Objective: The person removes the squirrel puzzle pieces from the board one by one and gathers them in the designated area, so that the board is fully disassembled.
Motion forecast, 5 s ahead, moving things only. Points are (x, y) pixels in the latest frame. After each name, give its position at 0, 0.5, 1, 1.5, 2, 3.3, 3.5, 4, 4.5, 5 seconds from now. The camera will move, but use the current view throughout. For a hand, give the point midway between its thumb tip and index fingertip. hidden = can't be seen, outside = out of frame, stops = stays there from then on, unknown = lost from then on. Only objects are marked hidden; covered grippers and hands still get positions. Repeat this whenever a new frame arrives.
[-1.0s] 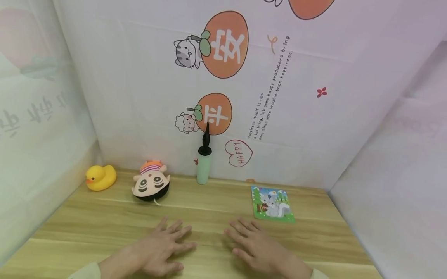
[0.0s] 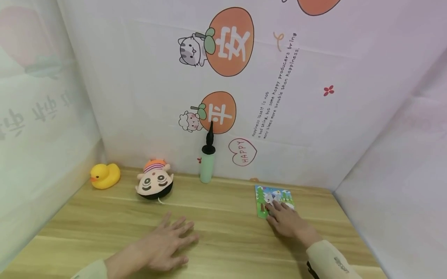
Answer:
squirrel puzzle board: (275, 202) (269, 207) (246, 219) (220, 239) (211, 256) (207, 257) stops
puzzle piece with small green trees: (285, 196) (285, 196) (285, 196) (285, 196) (285, 196) (285, 196) (285, 196) (223, 238) stops
left hand: (200, 248) (202, 250) (201, 252) (204, 254) (205, 256) (206, 257) unknown
right hand: (271, 211) (265, 216) (243, 231) (217, 258) (206, 278) (226, 241) stops

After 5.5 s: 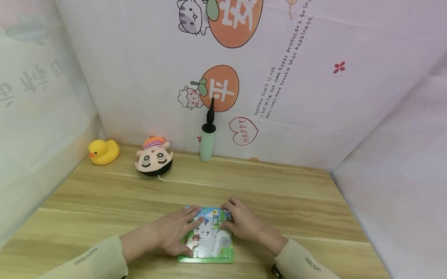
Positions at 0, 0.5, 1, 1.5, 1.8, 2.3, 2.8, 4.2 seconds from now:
puzzle piece with small green trees: (221, 217) (234, 217) (287, 218) (307, 226) (306, 222) stops
right hand: (224, 218) (239, 218) (290, 216) (310, 224) (310, 219) (300, 210) (224, 214) (215, 224)

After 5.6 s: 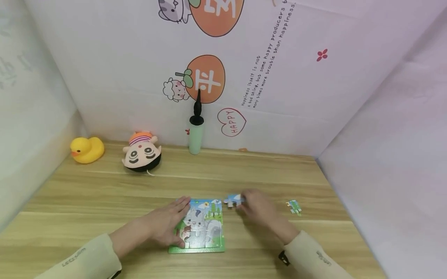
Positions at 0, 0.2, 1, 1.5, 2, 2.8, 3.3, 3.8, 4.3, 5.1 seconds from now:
blue sky puzzle piece: (234, 201) (255, 200) (269, 207) stops
green and blue treetop puzzle piece: hidden hidden hidden hidden (183, 209) (183, 209) (182, 208) (183, 208) (182, 207) (222, 195)
left hand: (192, 226) (192, 226) (192, 225) (192, 225) (186, 217) (184, 214) (183, 212) stops
right hand: (244, 205) (265, 204) (278, 210) (266, 205) (214, 212) (191, 220) (191, 218) (191, 218) (192, 216) (231, 198)

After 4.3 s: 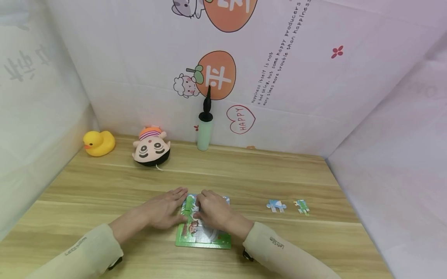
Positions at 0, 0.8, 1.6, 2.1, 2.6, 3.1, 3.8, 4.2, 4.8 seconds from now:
green and blue treetop puzzle piece: (191, 203) (230, 192) (255, 206) (252, 205) stops
right hand: (200, 212) (239, 196) (264, 210) (260, 211) (245, 209) (224, 222) (223, 222) (223, 221) (226, 224)

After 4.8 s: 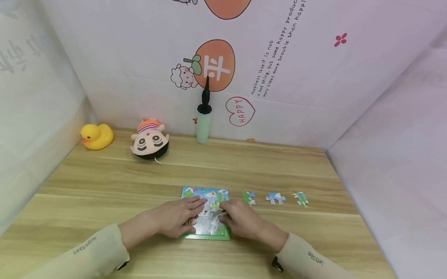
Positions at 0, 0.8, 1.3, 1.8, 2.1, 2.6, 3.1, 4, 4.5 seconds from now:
squirrel tail puzzle piece: (217, 211) (290, 213) (309, 219) (311, 222) stops
gray squirrel face puzzle piece: (205, 211) (205, 211) (205, 211) (205, 211) (205, 211) (205, 211) (205, 211) (201, 207) (225, 210)
right hand: (225, 218) (294, 208) (315, 218) (318, 218) (308, 212) (258, 204) (216, 214) (205, 210) (231, 209)

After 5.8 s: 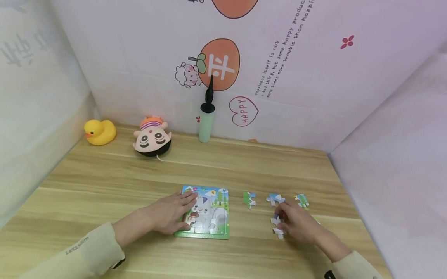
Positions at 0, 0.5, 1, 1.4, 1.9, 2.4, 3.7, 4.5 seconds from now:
green foliage puzzle piece: hidden hidden (188, 208) (187, 208) (188, 207) (199, 205) (249, 222) hidden
right hand: (280, 221) (253, 209) (201, 211) (197, 219) (195, 213) (210, 209) (255, 221) (232, 217)

